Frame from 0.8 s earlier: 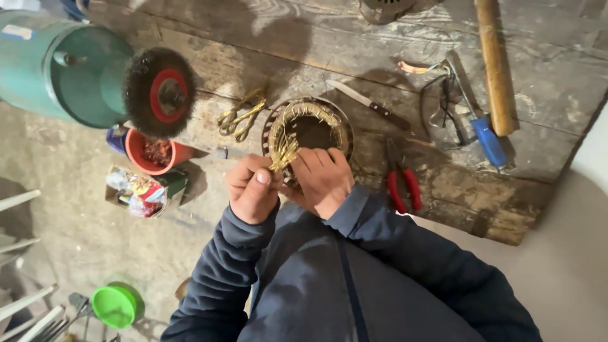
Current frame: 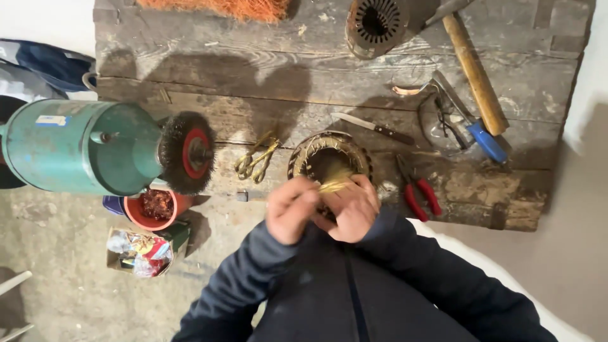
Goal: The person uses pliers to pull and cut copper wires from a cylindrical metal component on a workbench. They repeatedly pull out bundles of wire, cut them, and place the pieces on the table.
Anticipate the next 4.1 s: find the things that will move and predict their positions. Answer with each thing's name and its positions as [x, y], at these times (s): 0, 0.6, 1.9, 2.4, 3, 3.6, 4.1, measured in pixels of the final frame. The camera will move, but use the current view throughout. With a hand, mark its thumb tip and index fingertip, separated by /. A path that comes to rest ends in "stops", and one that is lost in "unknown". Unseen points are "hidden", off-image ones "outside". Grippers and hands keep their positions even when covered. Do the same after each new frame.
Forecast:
bundle of golden copper wire: [331, 186] [312, 211] [273, 231] [279, 233] [282, 225] [302, 222] [311, 217]
left hand: [311, 198]/[317, 199] [295, 224]/[302, 225] [213, 240]/[229, 242] [209, 237]/[221, 239] [211, 231]/[222, 229] [280, 211]/[292, 212] [283, 232]/[292, 205]
right hand: [311, 216]/[315, 190] [322, 203]/[313, 190] [299, 238]/[300, 229] [400, 176]/[395, 168] [332, 225]/[326, 207] [297, 240]/[295, 242] [309, 229]/[308, 233]

